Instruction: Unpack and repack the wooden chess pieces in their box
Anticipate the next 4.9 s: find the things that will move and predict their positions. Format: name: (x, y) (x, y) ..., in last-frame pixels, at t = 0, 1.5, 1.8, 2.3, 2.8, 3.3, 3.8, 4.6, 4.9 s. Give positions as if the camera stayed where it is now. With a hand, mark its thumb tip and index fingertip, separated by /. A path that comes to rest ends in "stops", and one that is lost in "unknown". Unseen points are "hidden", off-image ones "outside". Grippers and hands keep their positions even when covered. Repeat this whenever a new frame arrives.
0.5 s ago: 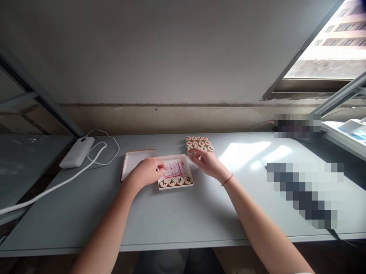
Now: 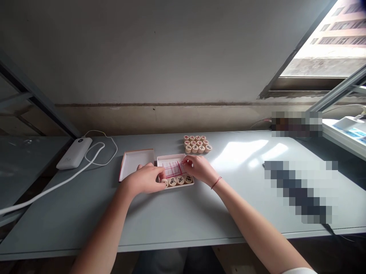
round wooden chess piece, black character: (164, 183) (188, 153) (191, 158) (190, 155) stops
round wooden chess piece, black character: (172, 181) (172, 181) (172, 181) (172, 181) (172, 181) (172, 181) (174, 173) (176, 162) (170, 157)
round wooden chess piece, black character: hidden hidden hidden hidden hidden hidden hidden (180, 160) (194, 153)
left hand: (162, 184)/(161, 185) (173, 164)/(174, 155) (158, 162)/(161, 155) (155, 161)/(160, 154) (155, 160)/(160, 153) (167, 162)/(169, 167) (171, 172)/(169, 179) (178, 162)/(181, 157) (174, 156)/(174, 153)
right hand: (188, 165)/(184, 167) (189, 159)/(186, 156) (196, 160)/(194, 157) (194, 159)/(190, 156) (192, 158)/(189, 155) (186, 158)/(184, 158) (188, 166)/(189, 174) (178, 165)/(177, 167) (195, 153)/(198, 160)

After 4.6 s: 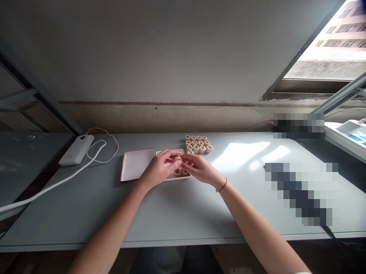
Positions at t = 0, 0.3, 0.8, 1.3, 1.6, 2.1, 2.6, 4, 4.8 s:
round wooden chess piece, black character: (178, 160) (173, 155) (179, 157) (197, 156) (197, 156) (197, 154) hidden hidden (197, 154)
round wooden chess piece, black character: (182, 159) (195, 152) hidden hidden hidden hidden hidden hidden hidden
round wooden chess piece, black character: (177, 172) (177, 172) (177, 172) (177, 172) (176, 171) (177, 172) (182, 160) (183, 162) (205, 154)
left hand: (180, 161)/(182, 156) (176, 155)/(176, 152) (179, 160)/(180, 151) (184, 172)/(182, 165) (182, 173)/(180, 173) (181, 175)/(182, 173) (183, 162)/(182, 161) (182, 161)/(182, 162) (185, 172)/(183, 174)
right hand: (180, 163)/(178, 166) (196, 153)/(199, 159) (192, 155)/(198, 160) (201, 157)/(201, 153) (199, 159)/(201, 158) (198, 157)/(199, 153) (183, 167)/(182, 166) (184, 165)/(182, 163) (204, 152)/(208, 155)

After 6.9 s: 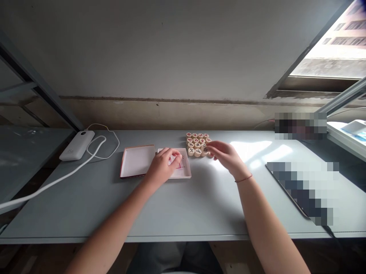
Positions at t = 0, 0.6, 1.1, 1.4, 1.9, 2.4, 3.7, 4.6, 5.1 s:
shallow white chess box tray: (177, 166) (177, 166) (171, 164) (173, 165) (175, 157) (175, 157) (175, 157) (175, 157) (176, 162)
folded red-lined chessboard sheet: (172, 159) (172, 159) (169, 162) (170, 155) (206, 168) stops
round wooden chess piece, black character: (178, 158) (213, 151) stops
left hand: (179, 156)/(179, 158) (163, 155)/(163, 155) (163, 180)/(161, 177) (162, 178)/(158, 181) (164, 169)/(160, 170) (174, 191)/(168, 194) (174, 188)/(167, 194) (170, 171)/(172, 170) (166, 175)/(168, 179)
right hand: (206, 147)/(205, 148) (217, 147)/(217, 149) (177, 159)/(174, 156) (182, 150)/(180, 153) (210, 163)/(209, 159) (181, 182)/(185, 188) (180, 181)/(187, 188) (194, 172)/(201, 176) (210, 173)/(212, 175)

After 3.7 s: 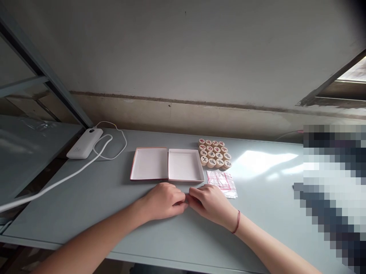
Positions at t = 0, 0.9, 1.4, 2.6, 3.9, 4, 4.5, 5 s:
shallow white chess box tray: (185, 165) (185, 165) (187, 172) (191, 188) (193, 201) stops
folded red-lined chessboard sheet: (222, 183) (222, 183) (218, 181) (190, 186) (190, 198) stops
round wooden chess piece, red character: (202, 141) (202, 141) (202, 141) (202, 141) (191, 171) (190, 173) (176, 182) hidden
left hand: (184, 203)/(175, 209) (181, 184)/(183, 182) (176, 186)/(177, 191) (190, 213)/(187, 190) (180, 185)/(181, 172) (178, 183)/(179, 176) (173, 183)/(181, 166) (176, 179)/(187, 176)
right hand: (190, 195)/(198, 204) (209, 188)/(216, 194) (225, 188)/(228, 192) (200, 175)/(195, 167) (189, 175)/(184, 170) (191, 177)/(186, 171) (181, 182)/(174, 183) (208, 141)/(206, 137)

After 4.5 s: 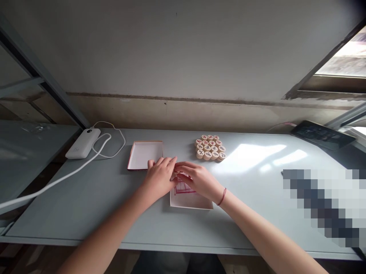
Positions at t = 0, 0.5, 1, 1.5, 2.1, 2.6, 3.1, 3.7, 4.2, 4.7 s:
round wooden chess piece, red character: (204, 137) (204, 136) (203, 133) (191, 164) (184, 174) (182, 174) (184, 172) hidden hidden (185, 173)
round wooden chess piece, red character: hidden hidden hidden (186, 170) (177, 174) hidden hidden hidden hidden hidden
round wooden chess piece, red character: (210, 137) (210, 137) (210, 137) (210, 137) (210, 137) (210, 137) (209, 136) (191, 155) (207, 158) (195, 174)
left hand: (172, 175)/(178, 160) (175, 172)/(184, 169) (180, 175)/(183, 164) (186, 173)/(191, 166) (176, 177)/(184, 168) (182, 178)/(183, 170) (195, 173)/(187, 164) (192, 164)/(195, 151) (191, 176)/(192, 179) (186, 179)/(192, 167)
right hand: (180, 174)/(173, 175) (203, 136)/(201, 132) (201, 136)/(200, 134) (192, 164)/(191, 162) (188, 177)/(187, 177) (191, 167)/(192, 166) (207, 139)/(207, 137) (190, 160)/(187, 155) (206, 161)/(203, 156) (197, 176)/(196, 177)

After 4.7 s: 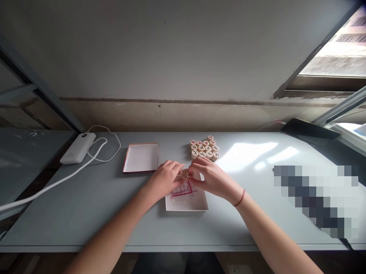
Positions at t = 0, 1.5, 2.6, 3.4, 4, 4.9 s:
round wooden chess piece, red character: (210, 138) (189, 159) (196, 173) (188, 172) (188, 172) hidden
round wooden chess piece, red character: (193, 142) (193, 142) (193, 142) (191, 142) (179, 158) (178, 182)
left hand: (181, 179)/(186, 168) (191, 170)/(192, 154) (173, 177)/(173, 169) (172, 177)/(176, 172) (178, 167)/(180, 155) (163, 172)/(170, 175)
right hand: (191, 176)/(190, 177) (189, 165)/(187, 165) (197, 177)/(197, 179) (191, 145)/(191, 143) (177, 165)/(178, 161) (181, 184)/(179, 184)

